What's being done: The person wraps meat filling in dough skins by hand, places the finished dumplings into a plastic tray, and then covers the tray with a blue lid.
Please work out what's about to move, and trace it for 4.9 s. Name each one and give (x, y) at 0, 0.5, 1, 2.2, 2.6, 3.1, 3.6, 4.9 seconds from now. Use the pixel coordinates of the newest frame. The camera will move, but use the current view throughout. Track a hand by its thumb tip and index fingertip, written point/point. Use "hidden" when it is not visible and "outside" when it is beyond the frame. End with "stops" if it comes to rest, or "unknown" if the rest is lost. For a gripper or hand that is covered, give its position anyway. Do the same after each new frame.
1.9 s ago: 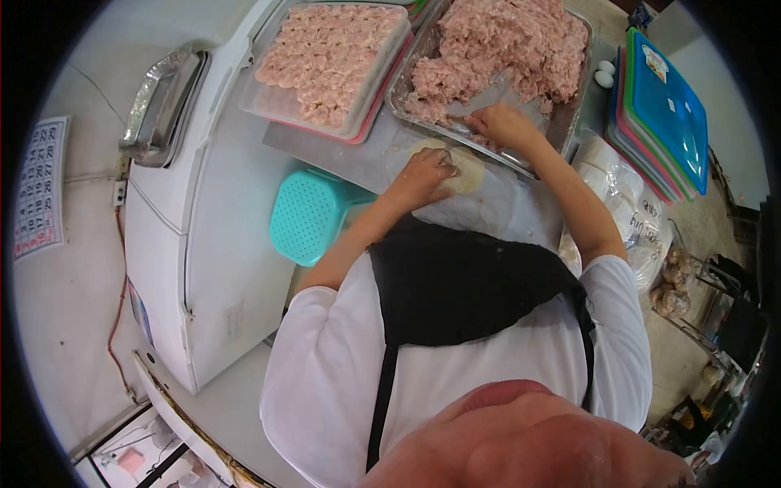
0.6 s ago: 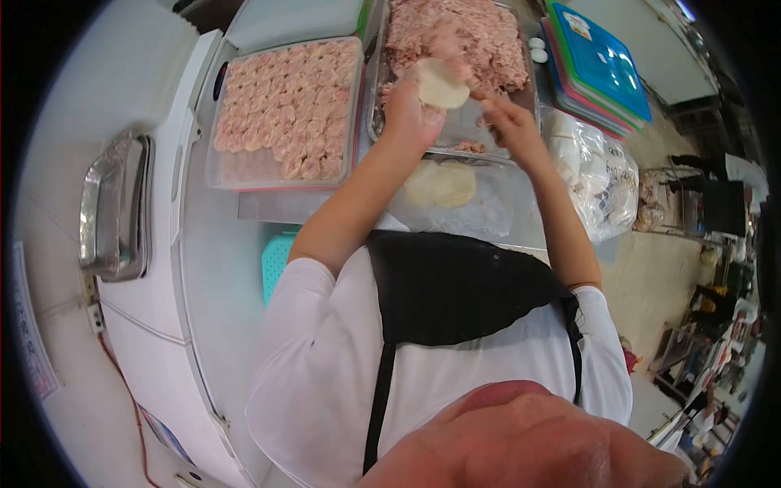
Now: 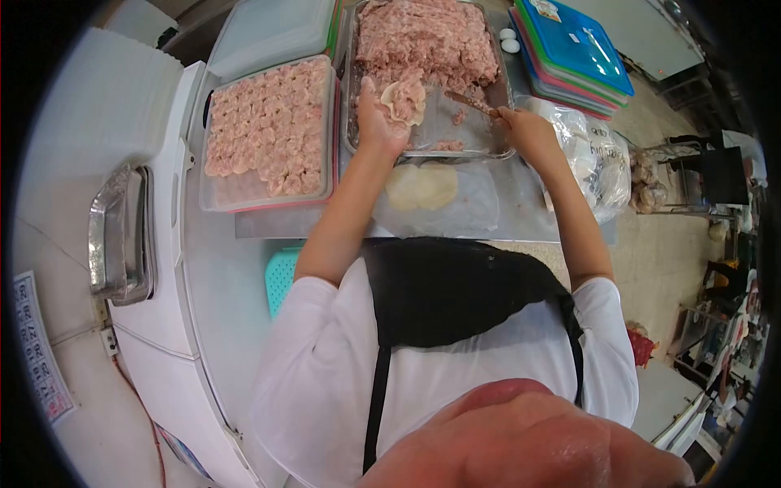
metal spreading knife: (470, 102) (445, 103) (472, 88) (459, 95) (489, 90) (326, 153) (390, 144) (458, 116)
dough skin dumpling: (404, 100) (404, 93) (427, 81) (418, 102) (406, 105) (297, 154) (237, 187) (245, 179)
left hand: (362, 78)/(402, 73) (374, 67)/(405, 63) (446, 98)/(420, 52) (440, 111)/(432, 92) (428, 119)/(418, 94) (322, 169)/(307, 141) (246, 200)/(233, 165) (236, 168)/(220, 153)
right hand: (500, 120)/(497, 110) (485, 124)/(480, 111) (510, 105)/(498, 110) (501, 107)/(491, 97) (511, 108)/(506, 98) (393, 159)/(387, 142) (408, 168)/(410, 152) (463, 113)/(466, 109)

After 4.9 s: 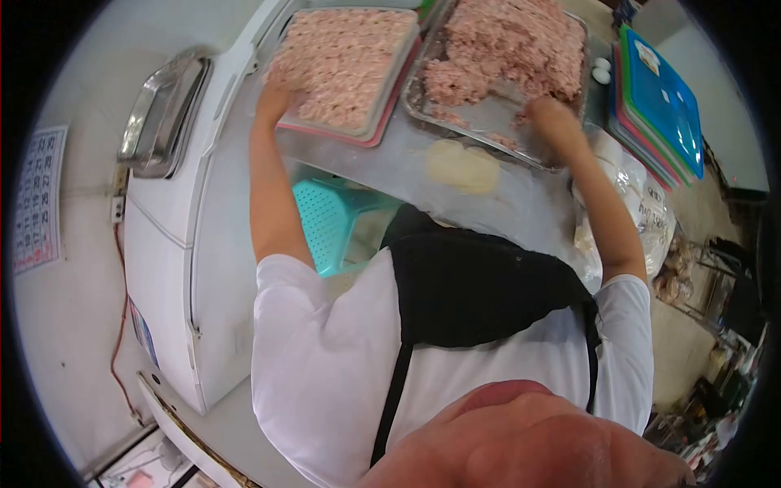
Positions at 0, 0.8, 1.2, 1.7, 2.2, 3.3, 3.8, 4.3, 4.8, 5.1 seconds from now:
metal spreading knife: (522, 116) (474, 122) (444, 117) (484, 74) (507, 86) (539, 98) (523, 91) (478, 101) (384, 79) (450, 114)
dough skin dumpling: (297, 98) (309, 109) (309, 109) (309, 109) (309, 109) (309, 109) (309, 109) hidden hidden hidden
dough skin dumpling: hidden (455, 159) (435, 151) (458, 60) (454, 64) (483, 76) (483, 86) (443, 89) (264, 86) (284, 97)
left hand: (291, 86)/(282, 67) (447, 168)/(449, 157) (432, 142)/(439, 138) (422, 38)/(455, 39) (419, 25)/(464, 38) (500, 99)/(492, 72) (499, 107)/(492, 82) (461, 117)/(470, 86) (277, 98)/(276, 76) (288, 104)/(281, 75)
right hand: (528, 115)/(533, 113) (491, 128)/(500, 129) (469, 130)/(473, 131) (499, 100)/(493, 98) (533, 119)/(538, 107) (568, 122)/(567, 113) (565, 125)/(563, 112) (523, 139)/(521, 123) (414, 112)/(422, 97) (456, 145)/(464, 138)

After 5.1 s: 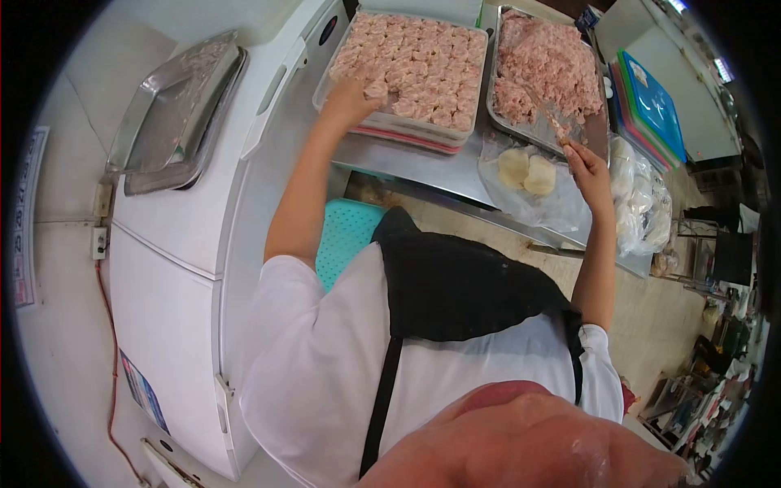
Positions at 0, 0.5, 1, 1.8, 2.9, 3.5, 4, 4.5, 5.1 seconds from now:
metal spreading knife: (555, 126) (562, 125) (568, 148) (548, 136) (573, 109) (591, 111) (621, 113) (587, 109) (598, 115)
dough skin dumpling: (373, 90) (386, 90) (426, 79) hidden hidden hidden hidden hidden hidden
dough skin dumpling: hidden hidden hidden (520, 145) (520, 74) (555, 83) (599, 91) (569, 99) (586, 104)
left hand: (377, 99)/(369, 67) (390, 99)/(376, 75) (438, 94)/(435, 68) (518, 148)/(514, 147) (504, 52)/(517, 56) (531, 48)/(558, 61) (603, 99)/(603, 62) (582, 114)/(571, 103) (600, 125)/(593, 102)
right hand: (566, 150)/(563, 145) (578, 148)/(572, 145) (593, 156)/(593, 158) (564, 140)/(563, 139) (587, 120)/(576, 128) (614, 132)/(612, 123) (635, 125)/(623, 129) (605, 122)/(599, 112) (624, 136)/(615, 127)

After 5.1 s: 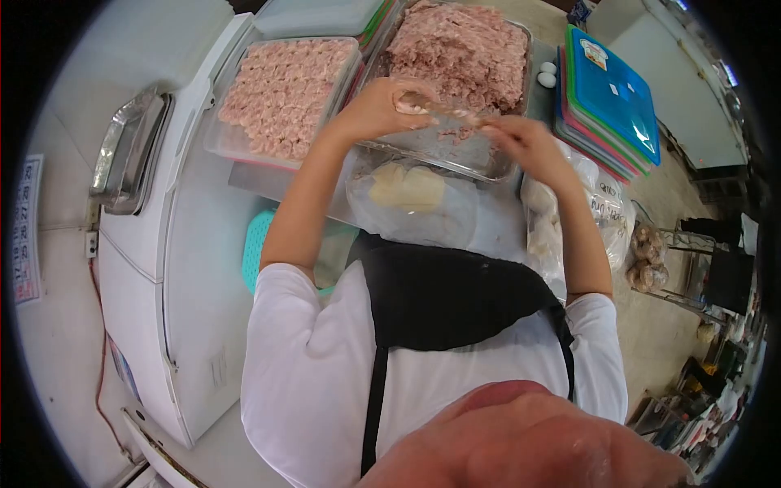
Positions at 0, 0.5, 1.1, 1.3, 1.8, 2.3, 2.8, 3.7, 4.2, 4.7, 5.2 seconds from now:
metal spreading knife: (449, 111) (372, 103) (272, 128) (365, 137) (402, 132) (515, 85) (468, 154) (431, 106) (424, 106) (435, 61) (462, 80)
dough skin dumpling: (412, 102) (341, 111) (208, 133) (217, 135) (242, 121) hidden hidden hidden hidden hidden hidden
dough skin dumpling: hidden hidden hidden hidden hidden hidden (420, 188) (396, 171) (386, 170) (350, 165) (347, 176)
left hand: (434, 126)/(434, 96) (357, 130)/(358, 102) (218, 150)/(221, 125) (219, 144)/(214, 121) (249, 129)/(238, 102) (303, 138)/(305, 116) (417, 198)/(421, 184) (395, 169)/(399, 167) (384, 171)/(390, 162) (343, 165)/(355, 164) (348, 180)/(352, 173)
right hand: (493, 133)/(486, 122) (425, 121)/(428, 107) (296, 151)/(304, 132) (370, 160)/(380, 149) (411, 154)/(417, 148) (543, 92)/(549, 96) (486, 166)/(491, 164) (439, 103)/(448, 102) (434, 115)/(448, 113) (451, 74)/(459, 72) (473, 79)/(482, 79)

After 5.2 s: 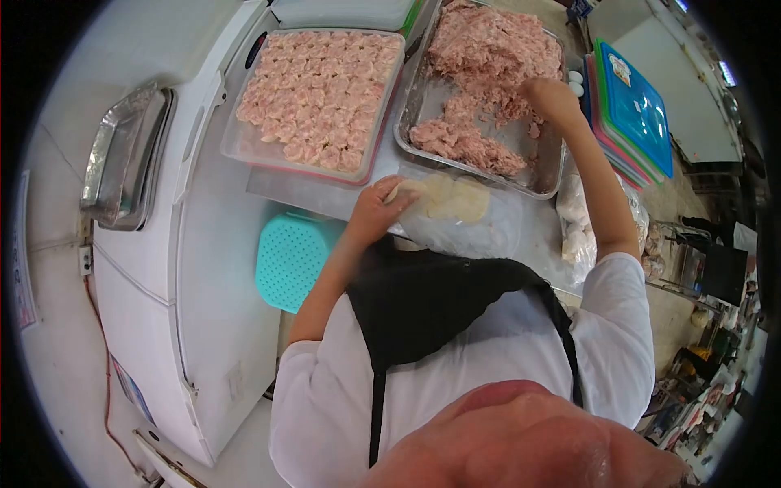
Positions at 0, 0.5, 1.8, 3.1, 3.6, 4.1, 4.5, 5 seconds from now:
metal spreading knife: (512, 93) (496, 104) (506, 125) (527, 139) (563, 134) (466, 123) (361, 119) (468, 159)
dough skin dumpling: (408, 190) (421, 186) (480, 124) (508, 126) (499, 127) (414, 102) (267, 126) (263, 138)
left hand: (410, 195)/(411, 187) (417, 190)/(423, 182) (461, 87)/(483, 89) (518, 153)/(519, 127) (514, 148)/(523, 98) (431, 135)/(428, 103) (285, 153)/(287, 120) (266, 153)/(266, 115)
right hand: (524, 93)/(532, 94) (510, 108)/(518, 109) (531, 154)/(531, 140) (570, 161)/(564, 151) (591, 169)/(580, 156) (521, 160)/(522, 140) (408, 155)/(410, 138) (472, 182)/(473, 172)

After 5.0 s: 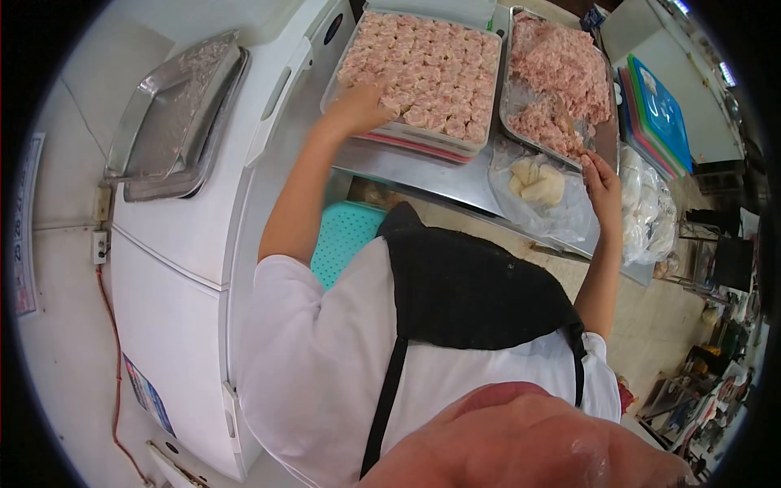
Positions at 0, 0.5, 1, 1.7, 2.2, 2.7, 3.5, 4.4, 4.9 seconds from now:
metal spreading knife: (577, 143) (587, 134) (550, 136) (552, 140) (542, 142) (580, 97) (621, 126) (588, 136) (594, 133)
dough skin dumpling: hidden hidden hidden (553, 180) (538, 162) (582, 101) (584, 90) (564, 120) (562, 110)
left hand: (386, 114)/(386, 78) (375, 113)/(382, 87) (439, 112)/(437, 85) (554, 187)/(553, 180) (537, 150)/(539, 146) (549, 60)/(581, 75) (598, 101)/(586, 81) (576, 138)/(566, 118) (570, 133)/(568, 115)
right hand: (584, 161)/(578, 154) (596, 144)/(590, 139) (564, 142)/(564, 143) (563, 144)/(564, 144) (557, 144)/(560, 149) (592, 134)/(583, 132) (634, 140)/(624, 131) (613, 152)/(609, 150) (630, 159)/(625, 147)

